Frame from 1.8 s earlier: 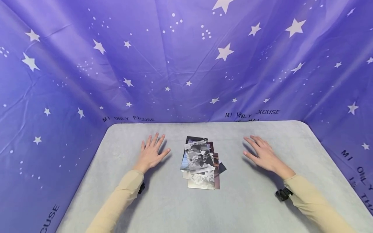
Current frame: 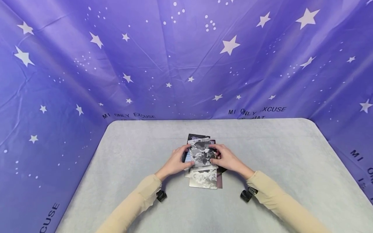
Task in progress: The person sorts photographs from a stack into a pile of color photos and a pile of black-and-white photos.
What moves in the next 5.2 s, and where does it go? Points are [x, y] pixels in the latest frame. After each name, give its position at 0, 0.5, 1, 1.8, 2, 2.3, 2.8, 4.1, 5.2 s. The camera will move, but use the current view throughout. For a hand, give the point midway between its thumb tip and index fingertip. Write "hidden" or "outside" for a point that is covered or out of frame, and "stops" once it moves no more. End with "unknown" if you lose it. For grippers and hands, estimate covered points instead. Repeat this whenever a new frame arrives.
black-and-white photo of figures in dark grey tones: [201, 155] [201, 154] [199, 153] [206, 150] [209, 149] [215, 148] [224, 151] [249, 158] [251, 158]
left hand: [194, 155] [194, 155] [192, 153] [199, 150] [202, 150] [207, 149] [217, 151] [242, 159] [246, 157]
right hand: [212, 154] [212, 153] [210, 153] [219, 151] [223, 151] [229, 150] [238, 153] [263, 158] [267, 156]

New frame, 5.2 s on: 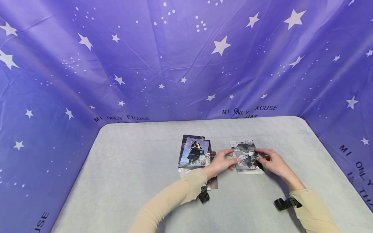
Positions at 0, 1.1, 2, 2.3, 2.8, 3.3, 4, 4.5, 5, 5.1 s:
blue color photo of a couple on a ship: [195, 153] [195, 153] [195, 153] [195, 153] [190, 151] [190, 152] [190, 152] [185, 153] [178, 154] [177, 154]
left hand: [240, 156] [224, 150] [201, 143] [193, 146] [184, 151] [181, 152] [180, 152] [178, 154] [170, 155] [168, 155]
right hand: [260, 155] [242, 151] [224, 155] [218, 155] [211, 155] [206, 151] [204, 149] [199, 152] [191, 152] [190, 152]

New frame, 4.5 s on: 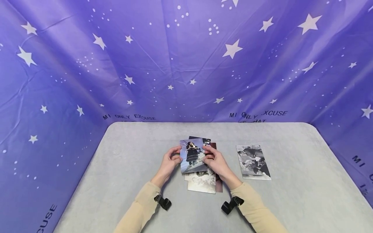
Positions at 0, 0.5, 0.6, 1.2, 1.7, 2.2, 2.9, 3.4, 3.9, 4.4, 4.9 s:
blue color photo of a couple on a ship: [192, 155] [185, 156] [183, 155] [174, 157] [166, 158] [159, 158] stops
left hand: [183, 155] [176, 155] [174, 155] [165, 156] [156, 157] [150, 158] [150, 158] [151, 158] [148, 157] [155, 156] [166, 158]
right hand: [205, 154] [197, 154] [196, 154] [187, 154] [178, 156] [172, 157] [171, 158] [171, 159] [172, 160] [179, 160] [189, 160]

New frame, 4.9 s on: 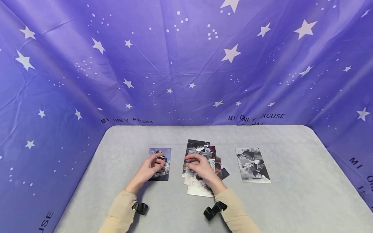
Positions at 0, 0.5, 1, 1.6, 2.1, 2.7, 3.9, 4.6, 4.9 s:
light black-and-white photo of a dark-haired woman: [201, 177] [201, 177] [201, 177] [203, 176] [205, 174] [210, 172] [228, 167] [238, 164] [246, 162]
left hand: [165, 161] [173, 166] [182, 169] [187, 171] [192, 169] [198, 168] [217, 159] [226, 157] [234, 157]
right hand: [188, 163] [200, 164] [210, 166] [219, 171] [220, 168] [224, 167] [242, 162] [251, 159] [259, 157]

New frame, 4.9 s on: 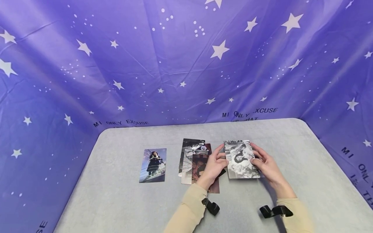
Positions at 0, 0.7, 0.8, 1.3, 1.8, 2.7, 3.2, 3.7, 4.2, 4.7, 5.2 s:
light black-and-white photo of a dark-haired woman: [241, 159] [249, 159] stops
left hand: [229, 153] [240, 155] [240, 155] [239, 156] [239, 157] [231, 154] [224, 155] [214, 158] [204, 159] [191, 163] [190, 166]
right hand: [253, 152] [263, 153] [263, 154] [261, 157] [262, 157] [261, 156] [256, 160] [245, 164] [235, 167] [227, 168] [221, 168]

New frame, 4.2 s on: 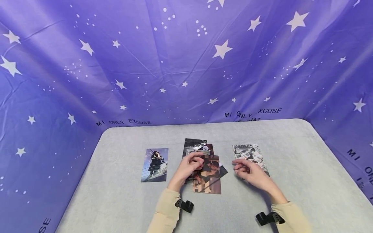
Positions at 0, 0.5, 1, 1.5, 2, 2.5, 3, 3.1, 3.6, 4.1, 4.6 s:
reddish-brown color photo: [207, 173] [207, 173] [206, 174] [205, 172] [202, 167] [199, 165] [196, 164] [196, 164] [189, 162] [182, 163] [174, 164]
left hand: [205, 159] [193, 164] [192, 167] [190, 167] [189, 164] [186, 162] [186, 162] [185, 162] [179, 162] [173, 163] [164, 164]
right hand: [237, 168] [229, 169] [223, 168] [219, 170] [217, 166] [214, 163] [211, 162] [210, 161] [204, 159] [197, 160] [188, 162]

